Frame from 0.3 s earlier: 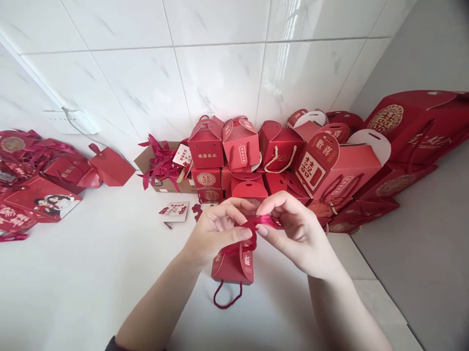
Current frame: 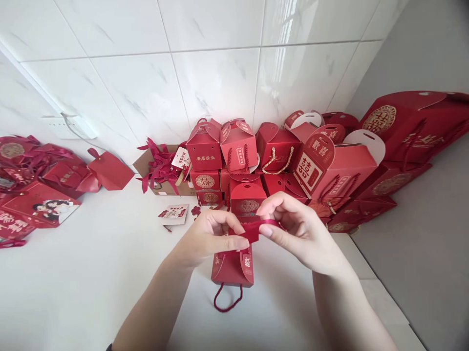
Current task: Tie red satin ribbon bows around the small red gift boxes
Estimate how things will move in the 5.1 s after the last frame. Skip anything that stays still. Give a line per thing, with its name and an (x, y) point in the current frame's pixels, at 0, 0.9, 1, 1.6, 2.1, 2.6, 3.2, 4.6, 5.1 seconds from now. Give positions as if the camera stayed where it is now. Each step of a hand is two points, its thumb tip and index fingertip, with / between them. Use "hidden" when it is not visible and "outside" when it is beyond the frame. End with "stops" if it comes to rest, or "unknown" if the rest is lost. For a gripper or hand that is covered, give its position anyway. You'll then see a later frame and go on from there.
small red gift box with cord handles: (233, 267) (233, 267) (233, 267) (233, 267) (233, 267) (240, 269) (248, 264) (250, 260) (251, 259)
red satin ribbon: (251, 231) (247, 228) (247, 228) (245, 238) (238, 236) (243, 233) (259, 231) (260, 217) (275, 221)
left hand: (247, 242)/(242, 238) (251, 230)/(244, 238) (251, 231)/(245, 238) (254, 226)/(246, 223) (244, 218)/(244, 226) (249, 287)/(254, 252) (258, 278)/(261, 245) (240, 258)/(242, 252) (241, 262)/(239, 256)
right hand: (261, 229)/(262, 219) (266, 210)/(254, 207) (263, 213)/(257, 210) (258, 216)/(263, 215) (248, 223)/(250, 225) (253, 217)/(258, 227) (272, 211)/(279, 224) (278, 198)/(285, 208) (300, 195)/(307, 208)

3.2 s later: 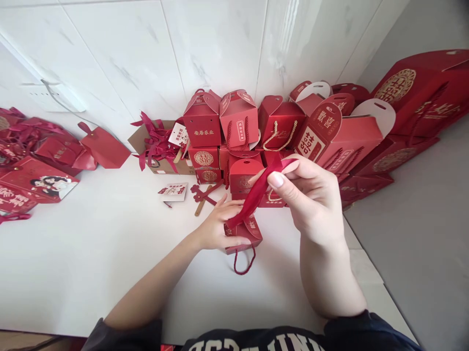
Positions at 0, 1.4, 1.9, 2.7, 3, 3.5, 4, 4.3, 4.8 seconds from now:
red satin ribbon: (254, 196) (256, 189) (270, 193) (268, 186) (266, 187) (273, 185) (274, 190) (266, 192) (267, 193)
left hand: (252, 245)/(256, 217) (236, 228)/(237, 223) (237, 231)/(235, 227) (230, 226)/(224, 222) (231, 217)/(227, 212) (242, 234)/(243, 210) (251, 241)/(256, 210) (233, 222)/(239, 218) (229, 220)/(231, 220)
right hand: (268, 174)/(275, 189) (276, 166)/(282, 176) (298, 161)/(303, 174) (292, 155)/(296, 165) (291, 156)/(296, 164) (296, 158)/(304, 173) (297, 168)/(300, 180) (283, 169)/(292, 180) (284, 168)/(291, 178)

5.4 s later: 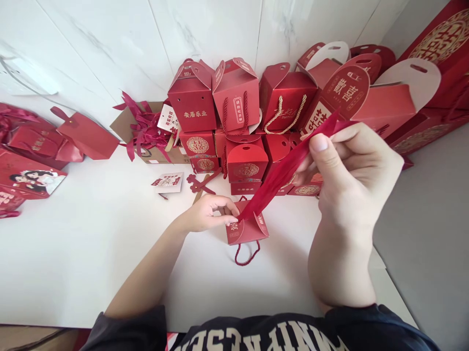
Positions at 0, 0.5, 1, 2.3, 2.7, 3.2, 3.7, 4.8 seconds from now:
small red gift box with cord handles: (247, 223) (248, 224) (248, 226) (251, 226) (252, 224) (250, 224) (244, 228) (253, 232)
red satin ribbon: (276, 178) (273, 183) (247, 191) (263, 180) (263, 181) (268, 177) (283, 176) (243, 209)
left hand: (237, 221)/(234, 220) (251, 239)/(257, 205) (261, 237)/(261, 210) (261, 234)/(259, 207) (262, 228)/(257, 206) (263, 232)/(259, 226) (249, 224)/(246, 224) (256, 235)/(255, 232)
right hand: (317, 141)/(320, 155) (299, 160)/(306, 176) (255, 176)/(271, 188) (285, 145)/(292, 162) (286, 141)/(291, 157) (297, 141)/(309, 164) (338, 128)/(350, 155) (261, 189)/(263, 205)

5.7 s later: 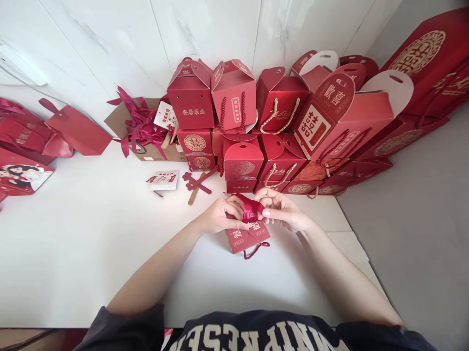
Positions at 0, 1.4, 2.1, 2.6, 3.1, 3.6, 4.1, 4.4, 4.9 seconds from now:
red satin ribbon: (249, 210) (224, 215) (241, 211) (248, 220) (247, 232) (250, 233) (249, 236) (249, 240) (247, 235)
right hand: (262, 212)/(259, 202) (227, 203)/(227, 203) (254, 214)/(254, 216) (258, 242)/(262, 242) (259, 279)/(258, 281) (262, 232)/(258, 233) (249, 231)/(253, 236) (252, 232)/(255, 235) (254, 226)/(248, 217)

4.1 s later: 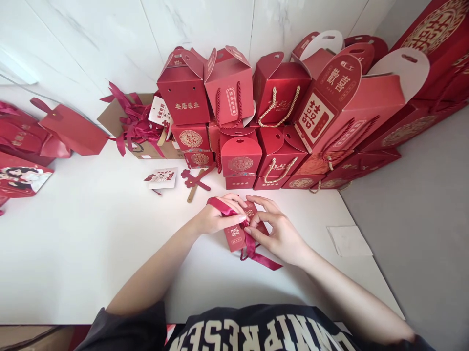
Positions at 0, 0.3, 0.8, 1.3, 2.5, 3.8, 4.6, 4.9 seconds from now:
small red gift box with cord handles: (244, 228) (244, 230) (246, 229) (241, 235) (241, 237) (246, 238) (246, 238) (248, 232)
red satin ribbon: (248, 234) (248, 238) (246, 233) (232, 236) (234, 236) (246, 226) (244, 228) (237, 220)
left hand: (246, 219)/(249, 225) (249, 228)/(249, 228) (243, 224)/(244, 228) (234, 222)/(240, 223) (236, 225)/(242, 226) (240, 230)/(246, 231) (241, 228)/(251, 230) (238, 217)/(237, 219)
right hand: (248, 229)/(252, 233) (251, 230)/(255, 233) (253, 224)/(247, 215) (247, 220)/(243, 220) (252, 222)/(247, 219) (265, 204)/(260, 211) (252, 224)/(256, 232) (250, 219)/(259, 225)

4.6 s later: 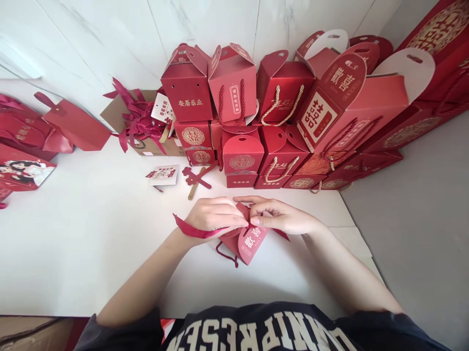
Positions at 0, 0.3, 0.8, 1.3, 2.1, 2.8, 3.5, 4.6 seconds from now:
small red gift box with cord handles: (245, 235) (247, 229) (245, 229) (245, 230) (248, 226) (250, 221) stops
red satin ribbon: (244, 225) (237, 218) (241, 221) (240, 226) (246, 222) (248, 217) stops
left hand: (241, 225)/(251, 228) (238, 214)/(237, 217) (219, 217)/(222, 236) (200, 226)/(200, 252) (262, 258)/(242, 213) (249, 238)/(249, 214) (251, 239)/(248, 215) (232, 226)/(227, 242)
right hand: (252, 221)/(256, 230) (250, 216)/(259, 223) (253, 218)/(263, 227) (258, 220)/(268, 226) (257, 229)/(257, 214) (254, 236)/(254, 216) (259, 242)/(258, 224) (303, 256)/(289, 244)

